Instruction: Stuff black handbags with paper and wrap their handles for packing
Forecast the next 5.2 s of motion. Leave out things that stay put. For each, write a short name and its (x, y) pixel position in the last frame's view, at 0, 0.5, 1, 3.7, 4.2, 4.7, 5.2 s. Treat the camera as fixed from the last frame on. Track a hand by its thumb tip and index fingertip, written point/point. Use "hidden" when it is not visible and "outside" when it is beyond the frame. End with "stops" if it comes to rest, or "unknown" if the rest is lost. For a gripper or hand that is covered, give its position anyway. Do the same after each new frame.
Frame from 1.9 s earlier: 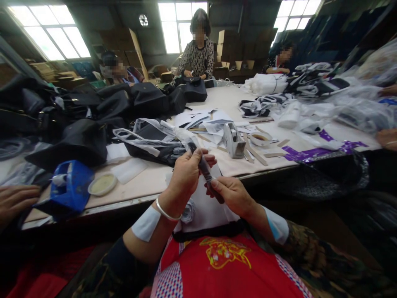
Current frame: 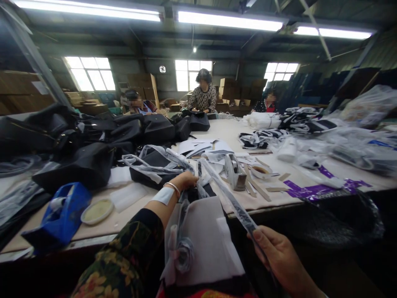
black handbag with white foam sheet: (200, 236) (201, 238) (198, 238) (197, 242) (202, 241) (208, 240) (206, 239)
black strap in clear plastic sleeve: (231, 199) (240, 188) (259, 183) (219, 193) (206, 202) (208, 185) (209, 187)
right hand: (253, 232)/(251, 247) (264, 222)/(261, 230) (281, 215)/(286, 202) (246, 230)/(245, 241) (212, 217)/(212, 219) (214, 205)/(217, 213) (215, 216)/(216, 221)

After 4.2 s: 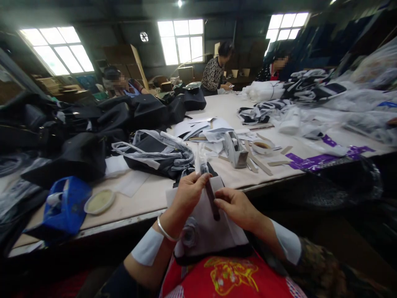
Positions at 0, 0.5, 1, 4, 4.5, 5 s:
black handbag with white foam sheet: (205, 222) (211, 221) (209, 219) (193, 188) (196, 210) (195, 214)
black strap in clear plastic sleeve: (207, 184) (207, 167) (209, 169) (202, 177) (196, 184) (199, 186)
left hand: (211, 175)/(210, 182) (217, 185)/(220, 189) (213, 188)/(212, 190) unknown
right hand: (213, 199)/(214, 200) (215, 187)/(218, 194) (217, 196)/(218, 200) (209, 196)/(216, 199) (209, 206)/(208, 209) (209, 204)/(209, 212)

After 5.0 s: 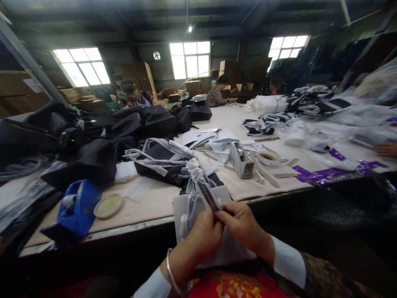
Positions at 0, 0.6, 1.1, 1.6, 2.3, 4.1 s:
black handbag with white foam sheet: (203, 222) (213, 228) (213, 228) (213, 226) (214, 227) hidden
black strap in clear plastic sleeve: (207, 195) (216, 191) (209, 194) (216, 197) (212, 199) hidden
left hand: (227, 219)/(231, 217) (224, 211)/(221, 215) (216, 208)/(214, 217) (226, 215)/(223, 227) (223, 211)/(218, 225) unknown
right hand: (217, 213)/(216, 221) (222, 210)/(222, 216) (220, 217)/(225, 227) (222, 201)/(228, 211) (224, 223)/(224, 226) unknown

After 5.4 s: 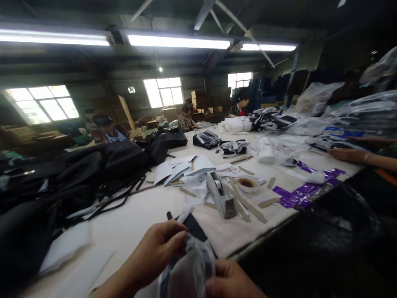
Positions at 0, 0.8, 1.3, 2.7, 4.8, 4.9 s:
black handbag with white foam sheet: (186, 261) outside outside outside hidden outside
black strap in clear plastic sleeve: (205, 263) (190, 294) (190, 291) (180, 296) hidden (187, 279)
small white foam wrap: hidden (204, 277) outside outside hidden outside
left hand: (190, 233)/(192, 239) outside outside outside unknown

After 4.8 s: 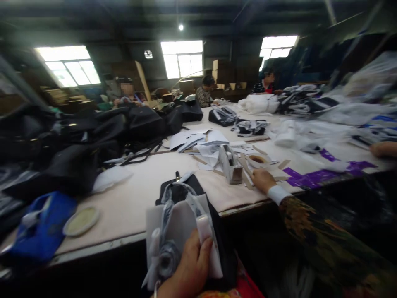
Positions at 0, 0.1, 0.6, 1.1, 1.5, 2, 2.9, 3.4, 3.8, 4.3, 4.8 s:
black handbag with white foam sheet: hidden (181, 236) (182, 234) (182, 228) (182, 226) (182, 236) (177, 235) (178, 237) (180, 233) stops
small white foam wrap: hidden (203, 230) (201, 230) (201, 230) (202, 229) (201, 232) (195, 235) (195, 235) (194, 236) (195, 238) (193, 239)
cardboard strip: (248, 174) (248, 174) (248, 174) (245, 167) (252, 171) (214, 188) (225, 202) (217, 219) (230, 288) hidden hidden
small white tape piece: hidden hidden hidden hidden hidden hidden hidden (215, 196) (217, 258) outside (214, 234)
right hand: (251, 176)/(252, 178) (253, 177)/(253, 179) (249, 175)/(251, 177) (249, 165)/(252, 163) (261, 165)/(260, 165) (221, 194)/(224, 192) (211, 185)/(215, 185) (213, 188)/(210, 189) (214, 270)/(225, 280) outside (222, 235)/(223, 242)

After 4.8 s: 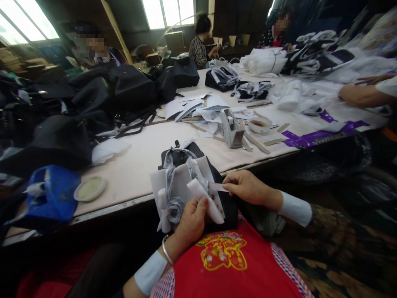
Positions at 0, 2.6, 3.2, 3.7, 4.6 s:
black handbag with white foam sheet: (187, 190) (174, 196) (179, 196) (183, 194) (178, 196)
black strap in clear plastic sleeve: (194, 171) hidden (193, 179) (195, 178) (191, 177)
small white foam wrap: (198, 192) (198, 197) (204, 197) (208, 196) (200, 196)
small white tape piece: (217, 187) hidden (194, 198) (195, 199) (191, 198)
right hand: (225, 187)/(225, 193) (192, 206)/(192, 198) (203, 207)/(202, 205) (208, 196)/(206, 199) (209, 209)/(199, 215)

